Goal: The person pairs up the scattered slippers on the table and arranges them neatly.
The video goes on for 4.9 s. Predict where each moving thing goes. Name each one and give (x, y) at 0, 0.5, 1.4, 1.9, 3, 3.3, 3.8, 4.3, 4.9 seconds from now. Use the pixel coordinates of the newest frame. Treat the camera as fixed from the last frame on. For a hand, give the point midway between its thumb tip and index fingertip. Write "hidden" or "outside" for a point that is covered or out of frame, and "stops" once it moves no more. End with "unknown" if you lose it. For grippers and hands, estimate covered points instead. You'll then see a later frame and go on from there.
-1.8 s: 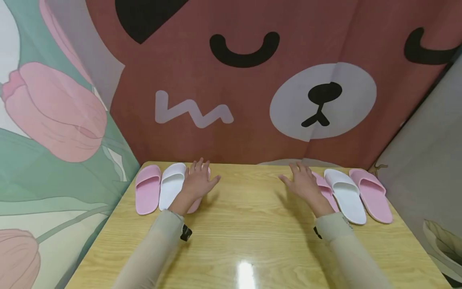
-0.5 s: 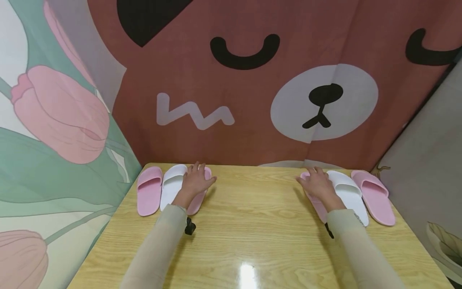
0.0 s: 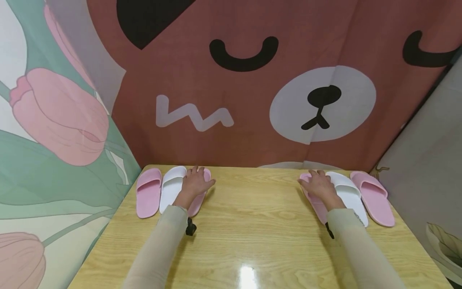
pink slipper: (199, 194) (199, 194) (200, 193) (201, 193) (204, 191) (206, 190) (209, 190) (211, 189) (215, 188)
pink slipper: (320, 198) (320, 199) (319, 199) (317, 198) (311, 193) (310, 192) (306, 191) (302, 191) (299, 190)
left hand: (211, 174) (211, 177) (211, 178) (211, 177) (213, 173) (216, 172) (218, 171) (221, 170) (225, 170)
right hand: (306, 174) (308, 178) (308, 184) (308, 181) (304, 174) (302, 174) (299, 173) (296, 172) (293, 172)

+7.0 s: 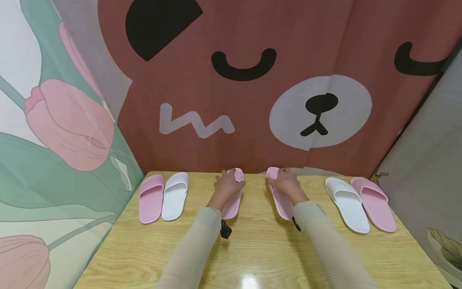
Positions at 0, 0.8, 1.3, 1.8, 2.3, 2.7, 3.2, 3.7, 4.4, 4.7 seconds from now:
pink slipper: (281, 194) (275, 194) (270, 194) (268, 196) stops
right hand: (276, 175) (271, 173) (266, 174) (265, 177) (262, 178) (263, 180) (262, 180) (263, 180) (265, 177) (267, 176)

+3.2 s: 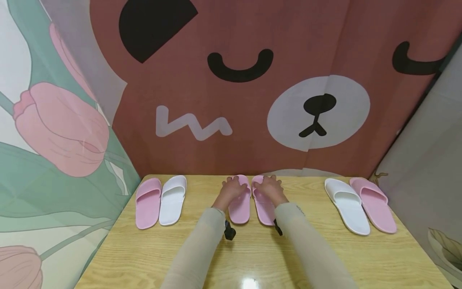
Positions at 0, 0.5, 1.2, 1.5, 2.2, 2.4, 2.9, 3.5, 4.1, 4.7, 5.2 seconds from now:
left hand: (243, 182) (242, 178) (237, 175) (234, 175) (228, 176) (226, 176) (220, 177) (212, 181) (205, 181) (195, 183) (188, 184)
right hand: (261, 182) (262, 182) (264, 179) (266, 178) (269, 177) (270, 176) (273, 176) (280, 176) (290, 178) (302, 178) (311, 179)

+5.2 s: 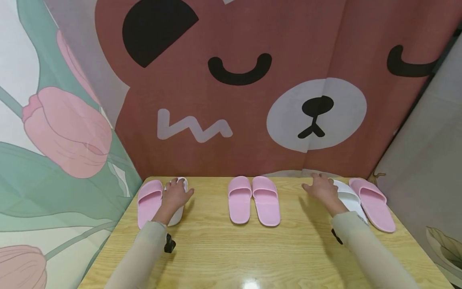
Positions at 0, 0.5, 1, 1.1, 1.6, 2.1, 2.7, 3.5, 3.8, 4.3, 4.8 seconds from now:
right hand: (310, 179) (319, 181) (327, 182) (328, 182) (333, 185) stops

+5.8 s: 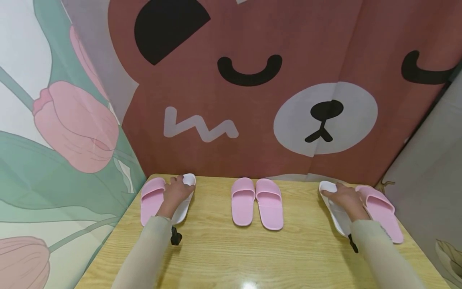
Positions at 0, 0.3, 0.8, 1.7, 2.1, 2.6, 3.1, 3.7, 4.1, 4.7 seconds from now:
white slipper: (183, 199) (183, 199) (184, 199) (185, 200) (186, 200) (187, 199) (188, 200) (189, 199) (191, 198) (193, 198)
white slipper: (338, 209) (337, 208) (333, 208) (322, 207) (316, 205) (308, 203) (300, 201) (290, 199) (283, 198) (271, 197)
left hand: (188, 182) (189, 181) (189, 181) (191, 181) (191, 181) (192, 180) (193, 179) (195, 179) (196, 178) (199, 178)
right hand: (334, 187) (332, 187) (329, 187) (317, 185) (310, 183) (302, 180) (294, 179) (285, 177) (278, 176) (266, 175)

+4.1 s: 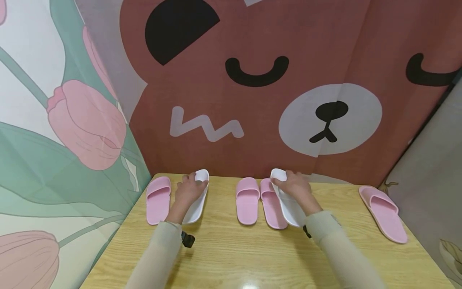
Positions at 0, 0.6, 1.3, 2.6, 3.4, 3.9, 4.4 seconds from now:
white slipper: (288, 197) (275, 197) (262, 196) (241, 196) (233, 195) (230, 195) (226, 195)
right hand: (283, 176) (271, 174) (258, 174) (237, 174) (230, 174) (227, 175) (223, 175)

